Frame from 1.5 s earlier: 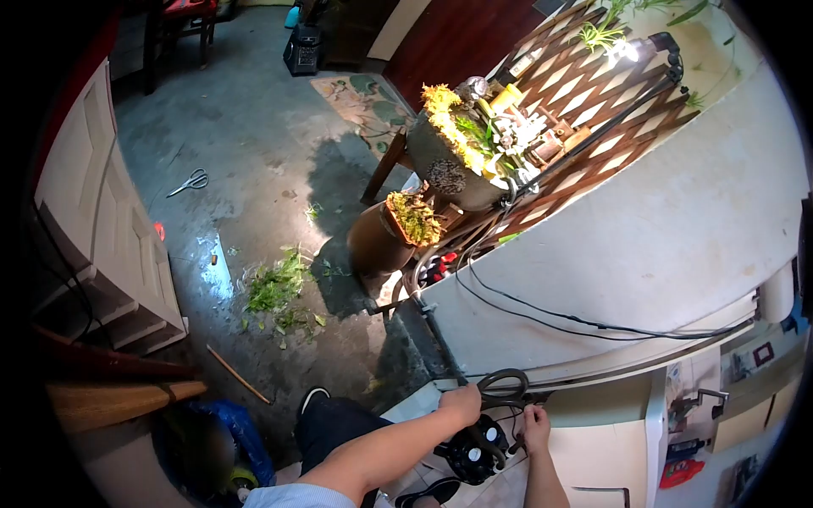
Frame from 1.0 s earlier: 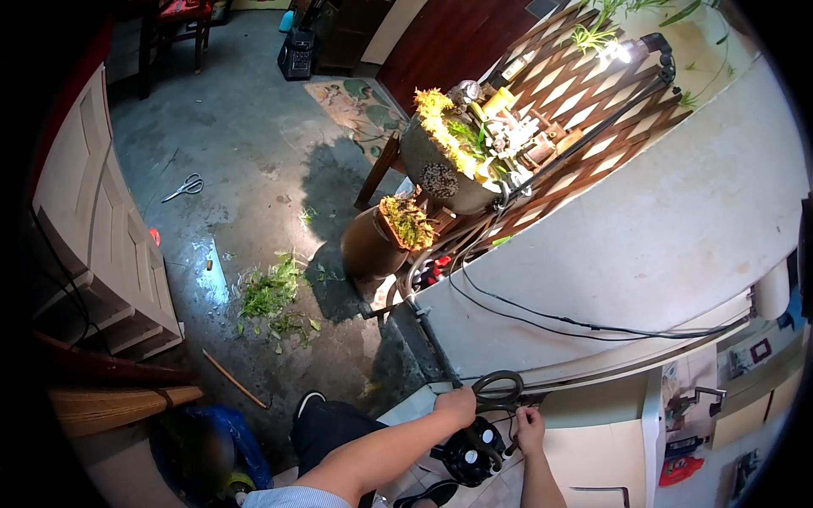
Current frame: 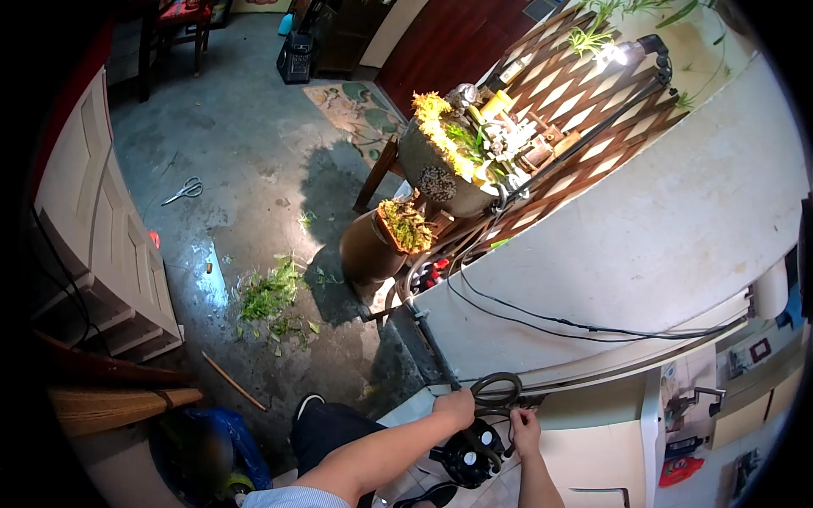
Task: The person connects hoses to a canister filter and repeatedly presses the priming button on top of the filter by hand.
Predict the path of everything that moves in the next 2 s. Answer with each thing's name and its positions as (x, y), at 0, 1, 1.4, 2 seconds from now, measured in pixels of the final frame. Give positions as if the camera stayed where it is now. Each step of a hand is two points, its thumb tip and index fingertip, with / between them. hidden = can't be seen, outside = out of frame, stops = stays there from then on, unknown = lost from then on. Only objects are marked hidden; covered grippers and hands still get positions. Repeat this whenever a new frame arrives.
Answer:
thin black power cord: (508, 420) (517, 416) (519, 415) (523, 412)
left hand: (466, 409)/(462, 400) (468, 409)/(461, 399) (477, 408)/(465, 396) (501, 412)/(479, 402)
right hand: (514, 413)/(515, 413) (530, 419)/(526, 423) (532, 421)/(528, 425) (539, 424)/(533, 429)

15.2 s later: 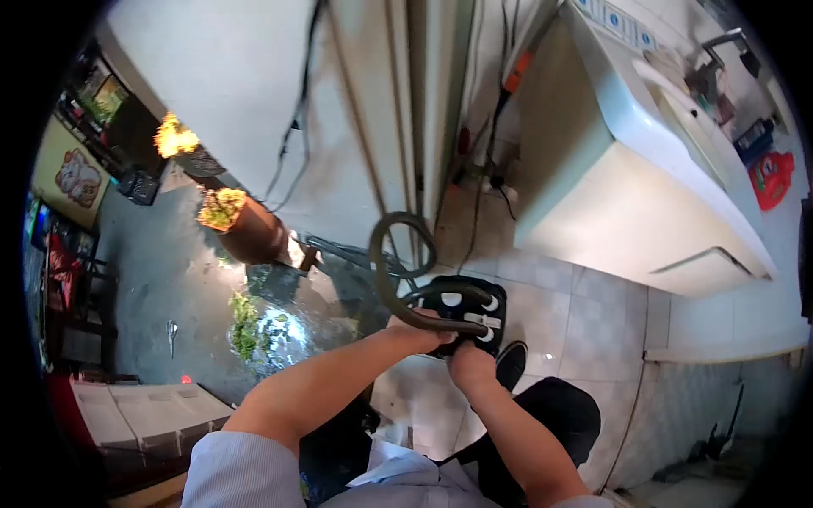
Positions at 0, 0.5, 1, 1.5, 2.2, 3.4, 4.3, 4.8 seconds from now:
black canister filter: (462, 314) (463, 318) (450, 323) (442, 320) stops
left hand: (458, 339)/(445, 336) (447, 341)/(434, 321) (437, 357)/(423, 315) (445, 352)/(425, 306) stops
right hand: (453, 360)/(468, 353) (452, 357)/(465, 354) (434, 345)/(442, 332) (425, 343)/(446, 341) (432, 337)/(451, 343) (439, 339)/(454, 339) (442, 338)/(455, 338) (444, 333)/(456, 332)

